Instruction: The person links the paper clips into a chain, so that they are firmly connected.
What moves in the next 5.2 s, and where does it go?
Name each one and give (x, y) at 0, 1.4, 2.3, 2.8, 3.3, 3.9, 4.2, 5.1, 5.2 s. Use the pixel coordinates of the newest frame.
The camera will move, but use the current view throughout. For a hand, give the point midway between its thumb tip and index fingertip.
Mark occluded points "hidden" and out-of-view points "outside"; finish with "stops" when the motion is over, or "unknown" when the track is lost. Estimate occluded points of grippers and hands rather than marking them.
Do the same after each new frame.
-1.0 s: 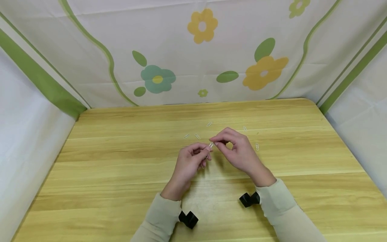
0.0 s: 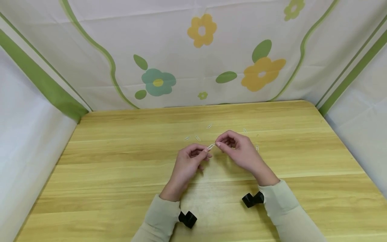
white paper clip: (257, 148) (256, 148) (232, 145) (215, 143) stops
right hand: (216, 145) (259, 148) (233, 145) (217, 140) stops

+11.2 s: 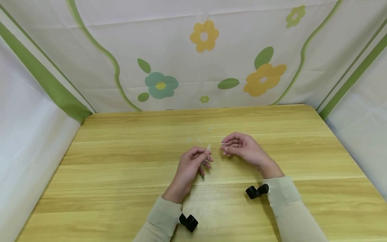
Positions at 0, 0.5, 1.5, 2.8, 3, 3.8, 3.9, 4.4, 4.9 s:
white paper clip: (223, 144) (215, 149) (216, 146) (213, 149) (212, 149) (212, 148) (212, 148) (214, 154) (214, 152)
right hand: (224, 146) (217, 149) (215, 146) (213, 148) (212, 149) (215, 146) (216, 146) (214, 148) (242, 137)

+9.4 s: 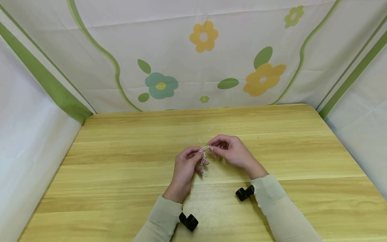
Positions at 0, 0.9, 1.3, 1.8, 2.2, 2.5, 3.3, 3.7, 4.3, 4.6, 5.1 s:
white paper clip: (210, 129) (210, 129) (210, 129) (211, 133) (217, 143) (216, 145) (215, 146) stops
right hand: (209, 148) (212, 144) (214, 128) (213, 133) (218, 143) (219, 145) (216, 147) (217, 147) (214, 146) stops

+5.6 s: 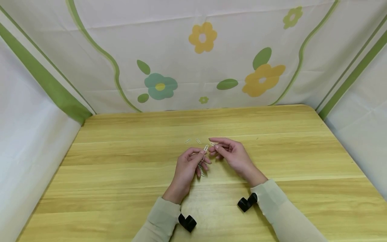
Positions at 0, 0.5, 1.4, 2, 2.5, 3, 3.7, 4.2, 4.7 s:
white paper clip: (213, 144) (210, 147) (216, 144) (218, 141) (218, 145) (216, 147) (213, 148) (212, 148) (209, 151)

